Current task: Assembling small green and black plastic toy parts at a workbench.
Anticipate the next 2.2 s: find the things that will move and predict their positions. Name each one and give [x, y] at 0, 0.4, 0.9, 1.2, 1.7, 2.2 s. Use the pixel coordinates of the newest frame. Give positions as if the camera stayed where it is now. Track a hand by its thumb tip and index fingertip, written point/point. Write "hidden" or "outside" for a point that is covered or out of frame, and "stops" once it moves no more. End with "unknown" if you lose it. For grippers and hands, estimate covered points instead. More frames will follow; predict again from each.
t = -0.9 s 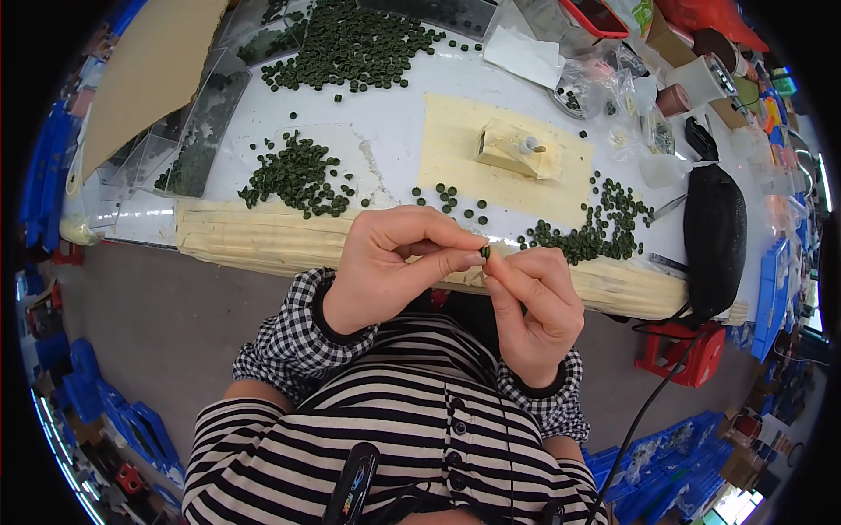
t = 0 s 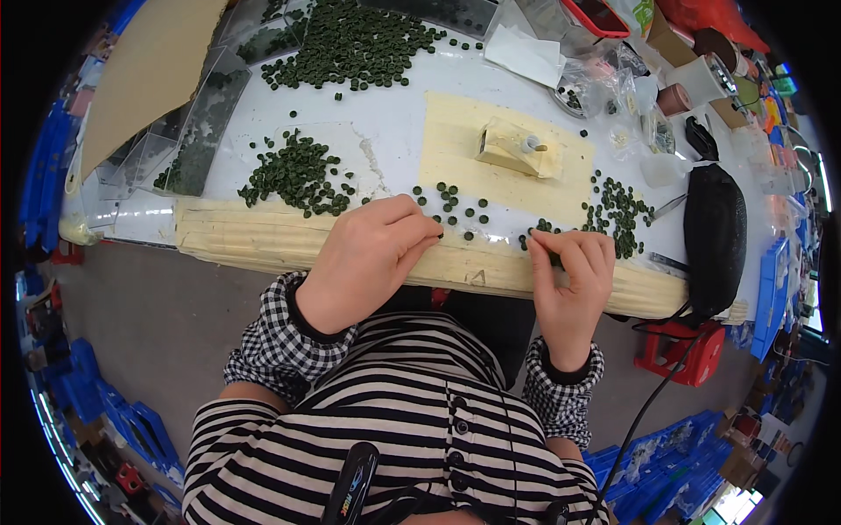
small dark green plastic cap: hidden hidden [525, 243] [516, 241] [507, 247] [499, 250]
left hand: [426, 239]/[434, 228] [410, 213]/[419, 201] [359, 208]/[362, 193] [386, 215]/[388, 206] [464, 240]/[483, 226] [465, 250]/[484, 233]
right hand: [539, 245]/[544, 238] [532, 243]/[539, 239] [529, 243]/[536, 237] [515, 252]/[519, 233] [512, 260]/[508, 243] [500, 263]/[506, 248]

